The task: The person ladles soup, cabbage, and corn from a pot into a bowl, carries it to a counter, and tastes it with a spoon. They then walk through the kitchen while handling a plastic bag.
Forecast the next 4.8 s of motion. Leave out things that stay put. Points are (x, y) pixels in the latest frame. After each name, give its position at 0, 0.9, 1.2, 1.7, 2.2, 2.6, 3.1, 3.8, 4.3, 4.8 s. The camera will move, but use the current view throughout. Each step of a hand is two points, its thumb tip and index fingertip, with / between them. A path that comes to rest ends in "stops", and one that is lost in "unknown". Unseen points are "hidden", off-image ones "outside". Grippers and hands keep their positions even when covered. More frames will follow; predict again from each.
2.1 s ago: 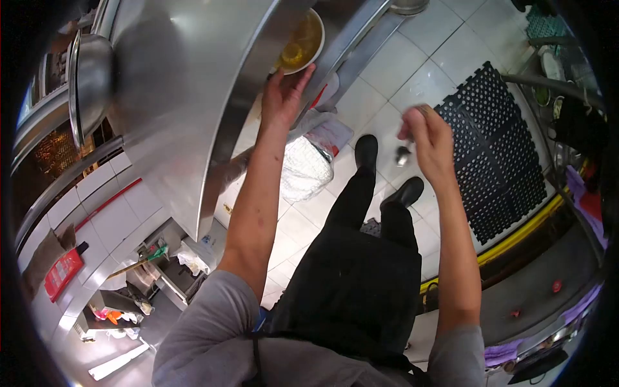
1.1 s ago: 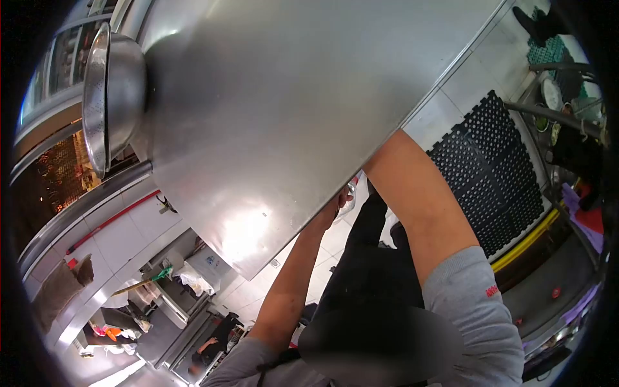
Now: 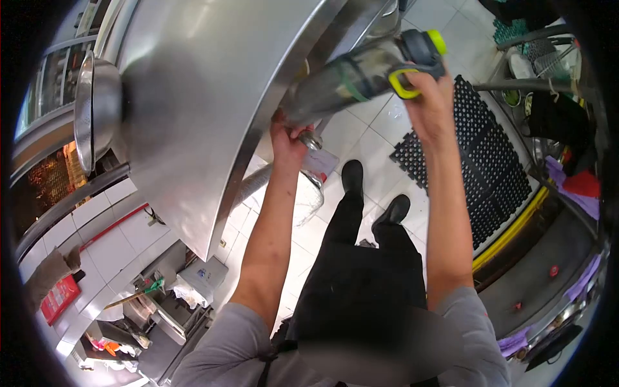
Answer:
metal spoon: (306, 136) (270, 105) (298, 153) (304, 184) (357, 170) (456, 333) outside hidden hidden hidden
gray water bottle with lime green cap: (360, 76) (313, 51) hidden hidden hidden hidden hidden hidden hidden hidden
left hand: (279, 112)/(293, 109) (256, 89)/(263, 87) (293, 134)/(303, 131) (329, 185)/(334, 175) (329, 277)/(325, 258) (308, 258)/(309, 246) (324, 250)/(326, 241) (351, 344)/(354, 332) (237, 309)/(239, 300) (217, 312)/(219, 310)
right hand: (405, 73)/(414, 44) (308, 65)/(321, 17) (256, 50)/(256, 22) (337, 178)/(341, 172) (378, 194)/(373, 199) (441, 350)/(433, 348) outside outside (364, 364)/(365, 358) (283, 306)/(286, 305)

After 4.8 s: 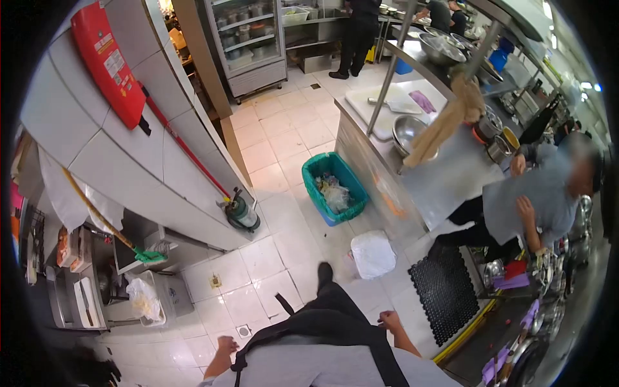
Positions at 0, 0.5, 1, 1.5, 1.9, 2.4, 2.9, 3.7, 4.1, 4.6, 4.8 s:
left hand: (230, 335)/(232, 335) (237, 240)/(238, 243) (245, 141)/(245, 143) (264, 98)/(264, 101) (277, 86)/(276, 89) (343, 54)/(343, 56) (368, 58)/(367, 59) (428, 54)/(427, 56) (438, 61)/(436, 64) (453, 66)/(452, 68) (453, 62)/(451, 64)
right hand: (380, 315)/(379, 317) (344, 202)/(345, 206) (326, 117)/(329, 122) (324, 88)/(326, 91) (350, 61)/(350, 64) (379, 90)/(377, 91) (418, 86)/(416, 88) (448, 83)/(447, 84) (465, 80)/(465, 82) (474, 75)/(474, 76) (478, 79)/(478, 80)

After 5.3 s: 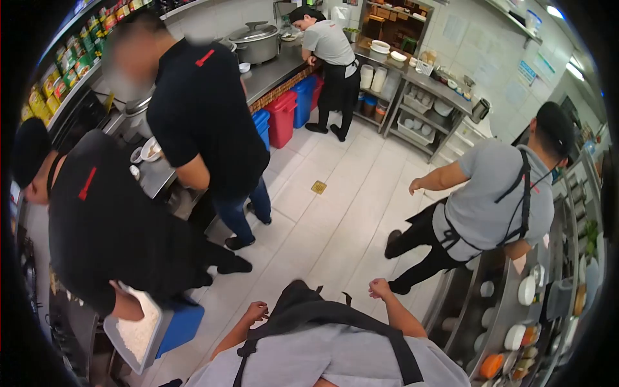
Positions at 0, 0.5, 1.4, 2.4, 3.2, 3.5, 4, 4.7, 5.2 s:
left hand: (267, 309)/(267, 307) (290, 218)/(290, 219) (318, 156)/(317, 158) (379, 127)/(379, 129) (370, 103)/(369, 108) (367, 102)/(366, 106) (360, 108)/(358, 110) (359, 116)/(358, 118) (362, 117)/(361, 120)
right hand: (370, 285)/(369, 286) (395, 261)/(395, 265) (379, 82)/(379, 84) (350, 10)/(351, 9) (347, 9)/(348, 9) (347, 8)/(348, 7) (347, 5)/(347, 5) (344, 6)/(343, 6) outside

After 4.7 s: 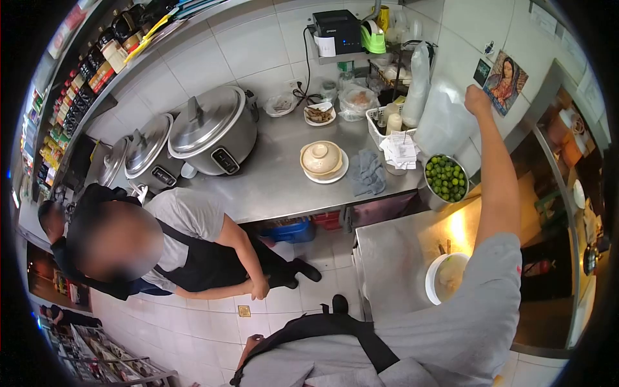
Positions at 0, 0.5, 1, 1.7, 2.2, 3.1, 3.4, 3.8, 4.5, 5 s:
clear plastic bag: (444, 122) (452, 101) (330, 196) (218, 341) (204, 350) (167, 316) (169, 322) (167, 329) stops
left hand: (264, 338)/(264, 337) (265, 341)/(265, 341) (281, 323)/(282, 312) (194, 343)/(196, 334) (189, 358)/(190, 355) (137, 336)/(138, 333) (146, 337)/(150, 336) (134, 332)/(138, 332) stops
right hand: (470, 94)/(470, 92) (491, 51)/(492, 52) (342, 219)/(345, 223) (195, 349)/(199, 352) (175, 352)/(178, 355) (160, 316)/(161, 314) (155, 314)/(157, 316) (164, 330)/(164, 331) (152, 331)/(153, 330) (154, 328)/(154, 326)

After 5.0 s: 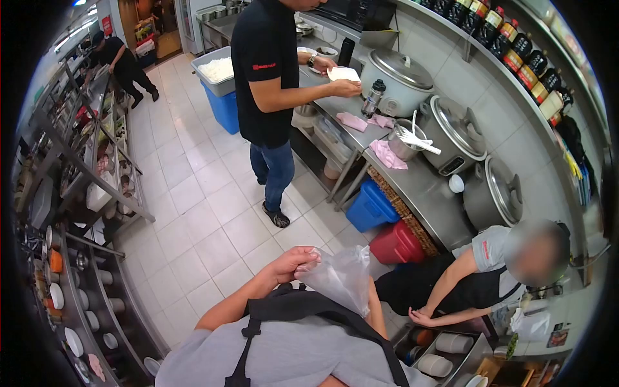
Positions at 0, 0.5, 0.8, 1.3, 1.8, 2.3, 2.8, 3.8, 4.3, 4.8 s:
left hand: (315, 255)/(318, 260) (329, 255)/(332, 260) (323, 253)/(326, 258) (319, 249)/(323, 255) (324, 248)/(327, 254) (323, 248)/(326, 254) (325, 250)/(326, 256) (325, 248)/(328, 254) (321, 246)/(325, 250) (318, 243)/(322, 246)
right hand: (353, 274)/(349, 269) (368, 272)/(364, 271) (365, 268)/(361, 268) (357, 269)/(353, 266) (356, 270)/(352, 268) (354, 269)/(351, 268) (365, 266)/(361, 264) stops

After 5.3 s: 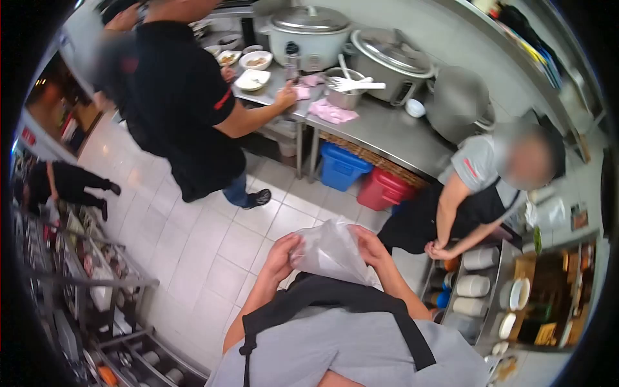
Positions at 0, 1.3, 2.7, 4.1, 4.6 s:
clear plastic bag: (331, 253) (316, 220) (179, 177) (156, 238) hidden
left hand: (296, 238)/(302, 239) (280, 214)/(285, 214) (164, 185)/(165, 192) (149, 240)/(150, 244) (147, 209)/(149, 213)
right hand: (354, 229)/(347, 227) (414, 192)/(412, 192) (147, 69)/(146, 52) (240, 281)/(246, 281) (199, 177)/(205, 176)

